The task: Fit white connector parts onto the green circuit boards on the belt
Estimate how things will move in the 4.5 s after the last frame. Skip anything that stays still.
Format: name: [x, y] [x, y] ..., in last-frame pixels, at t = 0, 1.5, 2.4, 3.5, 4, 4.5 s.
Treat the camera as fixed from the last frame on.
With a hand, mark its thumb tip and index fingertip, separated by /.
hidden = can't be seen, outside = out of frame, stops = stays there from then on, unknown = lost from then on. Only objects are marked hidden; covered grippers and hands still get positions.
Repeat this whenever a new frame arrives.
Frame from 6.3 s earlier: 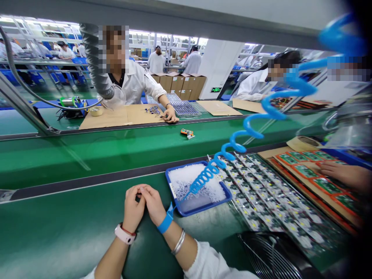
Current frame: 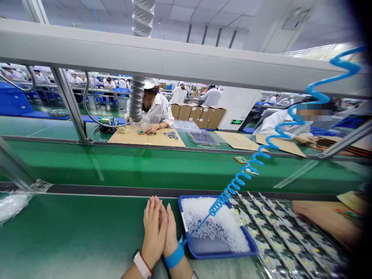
left hand: [164, 217]/[160, 200] [165, 220]/[165, 204] [165, 219]/[167, 206] [164, 219]/[167, 204] [164, 218]/[167, 205] [164, 219]/[169, 208]

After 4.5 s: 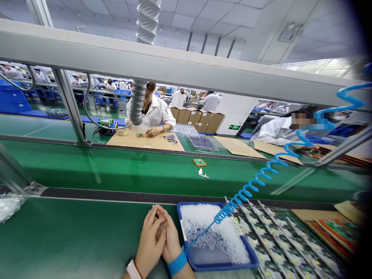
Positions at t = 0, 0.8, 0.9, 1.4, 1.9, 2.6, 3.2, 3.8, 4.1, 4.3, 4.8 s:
green circuit board in orange frame: [141, 135] [141, 135] [141, 135] [141, 135] [141, 135] [141, 135] [141, 135] [159, 202] [158, 208] [155, 214] [157, 216]
left hand: [162, 228]/[167, 216] [162, 228]/[167, 218] [162, 228]/[167, 218] [162, 228]/[167, 218] [163, 229]/[166, 219] [165, 227]/[164, 215] [164, 220]/[164, 207] [159, 225]/[158, 216] [156, 222]/[155, 212] [155, 222]/[154, 209] [158, 228]/[157, 209]
right hand: [164, 210]/[158, 207] [163, 210]/[158, 206] [162, 209]/[158, 206] [161, 209]/[157, 207] [163, 209]/[159, 208] [168, 207]/[165, 207] [173, 208]/[168, 210] [155, 217]/[157, 211] [154, 219]/[158, 216] [154, 218]/[157, 218] [157, 218]/[154, 223]

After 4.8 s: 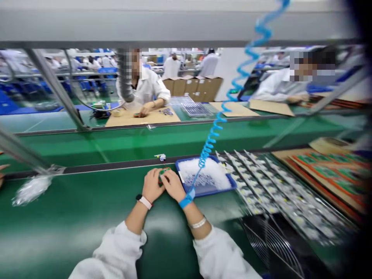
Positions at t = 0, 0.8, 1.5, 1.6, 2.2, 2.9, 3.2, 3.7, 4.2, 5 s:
green circuit board in orange frame: [163, 174] [167, 175] [167, 185] [167, 187] [167, 188] [165, 189] [164, 191] [163, 191] [163, 192] [164, 189]
left hand: [165, 181]/[163, 169] [168, 182]/[164, 169] [166, 194]/[164, 177] [166, 195]/[164, 179] [166, 196]/[164, 181] [164, 199]/[164, 182] [163, 184]/[164, 182] [163, 184]/[164, 185] [163, 186]/[164, 189] [164, 187]/[165, 186]
right hand: [163, 174]/[162, 178] [214, 182]/[213, 184] stops

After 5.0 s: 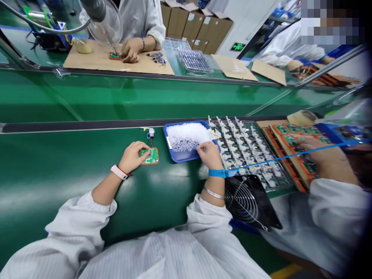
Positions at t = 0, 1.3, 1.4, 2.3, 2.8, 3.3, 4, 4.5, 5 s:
green circuit board in orange frame: [149, 156] [127, 158] [124, 159] [108, 102] outside stops
left hand: [149, 152]/[150, 150] [150, 155]/[150, 150] [152, 167]/[153, 149] [114, 109]/[104, 97] [127, 139]/[123, 129] [130, 142]/[128, 133] stops
right hand: [197, 148]/[197, 151] [153, 150]/[152, 153] [157, 148]/[155, 150] [205, 137]/[204, 137] [203, 140]/[202, 138] [205, 139]/[203, 138] [198, 146]/[196, 146] [198, 147]/[196, 147] [203, 145]/[202, 145]

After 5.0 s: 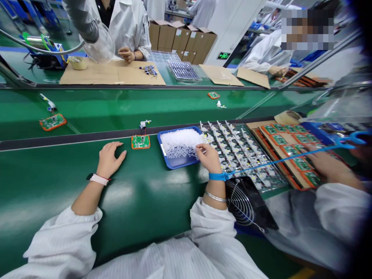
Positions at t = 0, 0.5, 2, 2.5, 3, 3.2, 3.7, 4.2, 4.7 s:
green circuit board in orange frame: [141, 142] [141, 143] [139, 167] [140, 166] [141, 165] [140, 165] [140, 165] [138, 169] [138, 168]
left hand: [126, 151]/[124, 144] [144, 150]/[141, 135] [141, 160]/[142, 161] [140, 160]/[141, 157] [141, 159]/[142, 154] [141, 159]/[142, 155] [141, 160]/[143, 156] [143, 157]/[144, 158] [142, 160]/[142, 162]
right hand: [197, 150]/[195, 150] [194, 153]/[194, 156] [144, 159]/[144, 162] [153, 156]/[152, 159] [192, 154]/[191, 157] [192, 154]/[191, 156] [193, 154]/[192, 157] [145, 158]/[145, 161] [143, 160]/[144, 162]

